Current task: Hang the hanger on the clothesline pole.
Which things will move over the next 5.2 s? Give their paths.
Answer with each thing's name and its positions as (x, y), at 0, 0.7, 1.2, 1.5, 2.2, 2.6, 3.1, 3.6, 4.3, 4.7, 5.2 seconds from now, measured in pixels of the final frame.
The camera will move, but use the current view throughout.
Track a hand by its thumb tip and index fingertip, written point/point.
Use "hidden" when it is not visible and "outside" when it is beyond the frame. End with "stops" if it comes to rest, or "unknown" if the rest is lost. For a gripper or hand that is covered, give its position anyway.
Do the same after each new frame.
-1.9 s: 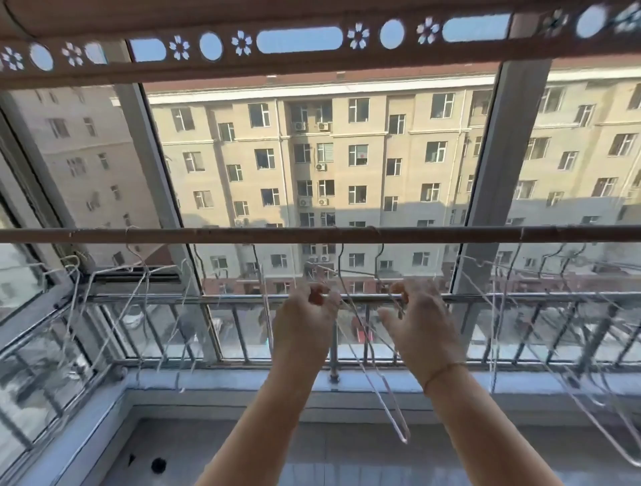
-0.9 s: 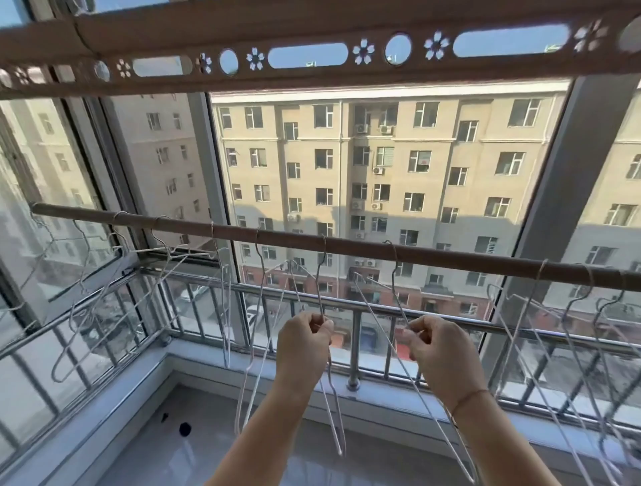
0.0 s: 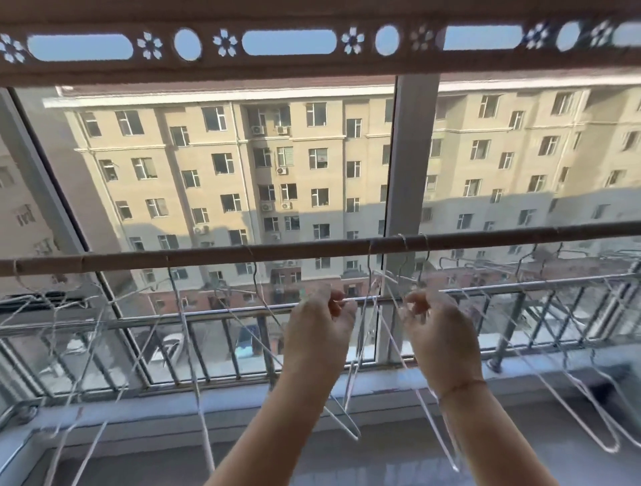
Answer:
pale pink wire hanger: (361, 326) (368, 333) (331, 340) (348, 325) (376, 334) (376, 334) (376, 334) (376, 334) hidden hidden hidden
pink wire hanger: (413, 351) (413, 351) (413, 351) (413, 351) (419, 349) (381, 347) stops
white wire hanger: (431, 321) (441, 325) (424, 332) (436, 329) (494, 324) (545, 318) stops
pale pink wire hanger: (541, 346) (541, 346) (541, 346) (541, 346) (541, 346) (560, 345) (519, 349) (500, 344) (481, 352) (471, 334) (471, 334)
pale green wire hanger: hidden (568, 331) (568, 331) (568, 331) (568, 331) (568, 331) (573, 343) (571, 331) (609, 322) outside outside
left hand: (354, 297)/(346, 290) (367, 306)/(367, 313) (329, 311)/(325, 315) (341, 296)/(330, 291) (428, 317)/(406, 300) (482, 305)/(458, 277) (560, 310)/(524, 297) (535, 296)/(531, 303) (539, 289)/(516, 278) outside outside
right hand: (404, 306)/(406, 297) (415, 313)/(410, 298) (402, 311)/(396, 299) (422, 304)/(426, 301) (486, 310)/(482, 317) (533, 310)/(522, 309) (574, 316)/(572, 314) (562, 303)/(554, 302) (599, 294)/(592, 295) outside outside

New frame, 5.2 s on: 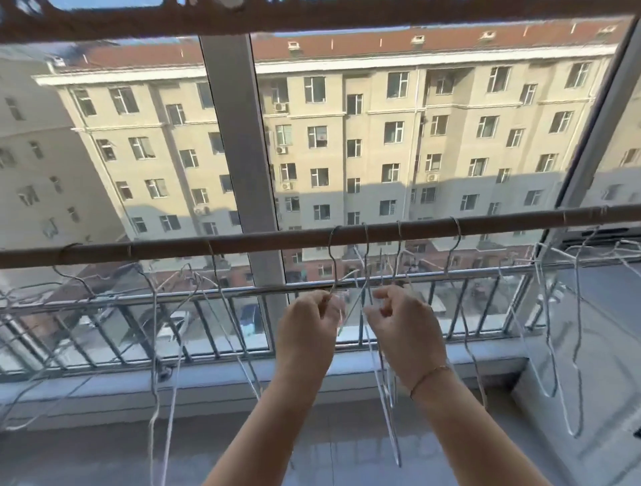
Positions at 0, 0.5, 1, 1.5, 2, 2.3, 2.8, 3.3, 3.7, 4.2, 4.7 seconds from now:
pale green wire hanger: (335, 321) (303, 336) (299, 326) (297, 309) (297, 309) (297, 309) hidden hidden hidden hidden hidden
white wire hanger: (379, 351) (367, 354) (366, 345) (407, 347) (357, 336) (357, 336) (357, 336) (357, 336) (357, 336) (357, 336) hidden
white wire hanger: (393, 321) (393, 321) (393, 321) (393, 321) (395, 312) (425, 319) (447, 306) (457, 300) (457, 300) (457, 300) hidden
pale pink wire hanger: (461, 316) (461, 316) (461, 316) (437, 305) (443, 308) (458, 311) (501, 300) (536, 286) stops
white wire hanger: (541, 311) (541, 311) (541, 311) (541, 311) (541, 311) (541, 311) (541, 311) (515, 303) (525, 288) (561, 290) (604, 272)
pale pink wire hanger: (571, 331) (571, 331) (571, 331) (571, 331) (571, 331) (571, 331) (571, 331) (572, 303) (602, 305) (626, 305) (630, 279)
left hand: (339, 291)/(340, 314) (289, 283)/(300, 301) (293, 283)/(301, 300) (384, 275)/(382, 271) (398, 290)/(394, 289) (433, 299)/(425, 293) (456, 286)/(429, 271) (555, 276)/(533, 255) (562, 279)/(551, 284) (582, 272)/(568, 268) outside
right hand: (366, 299)/(371, 288) (356, 302)/(354, 295) (358, 292)/(358, 283) (444, 280)/(457, 277) (451, 293)/(450, 301) (476, 291)/(474, 300) (514, 284)/(510, 284) (554, 290)/(561, 280) (602, 288)/(590, 279) (627, 282)/(614, 272) outside

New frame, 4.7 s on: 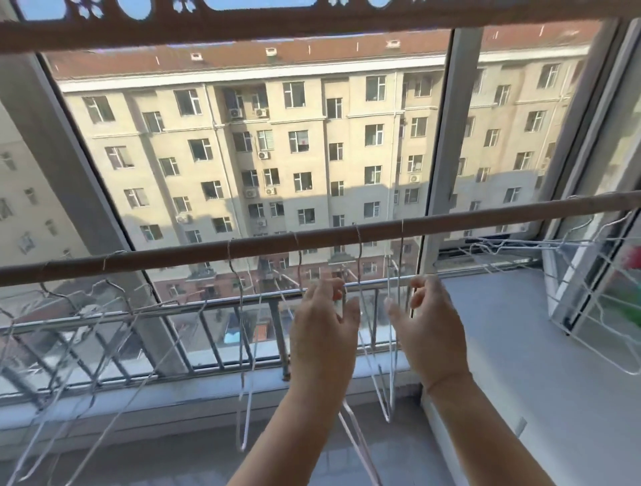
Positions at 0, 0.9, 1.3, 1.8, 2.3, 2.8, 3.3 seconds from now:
white wire hanger: (369, 326) (397, 310) (418, 298) (431, 305) stops
pale blue-gray wire hanger: (396, 316) (451, 294) (482, 290) (512, 285) stops
gray wire hanger: hidden (561, 270) (561, 270) (561, 270) (563, 289) (552, 287) (544, 288)
white wire hanger: hidden (622, 280) (622, 280) (622, 280) (634, 287) (629, 286) (623, 281)
left hand: (357, 289)/(347, 274) (402, 284)/(396, 288) (423, 281)/(413, 272) (443, 271)/(409, 248) (599, 273)/(556, 268) (562, 268)/(570, 274) (558, 268)/(548, 270)
right hand: (391, 296)/(408, 281) (447, 280)/(445, 281) (474, 273)/(472, 278) (560, 259)/(555, 260) (629, 275)/(626, 271) (635, 264)/(629, 271) (627, 267)/(620, 268)

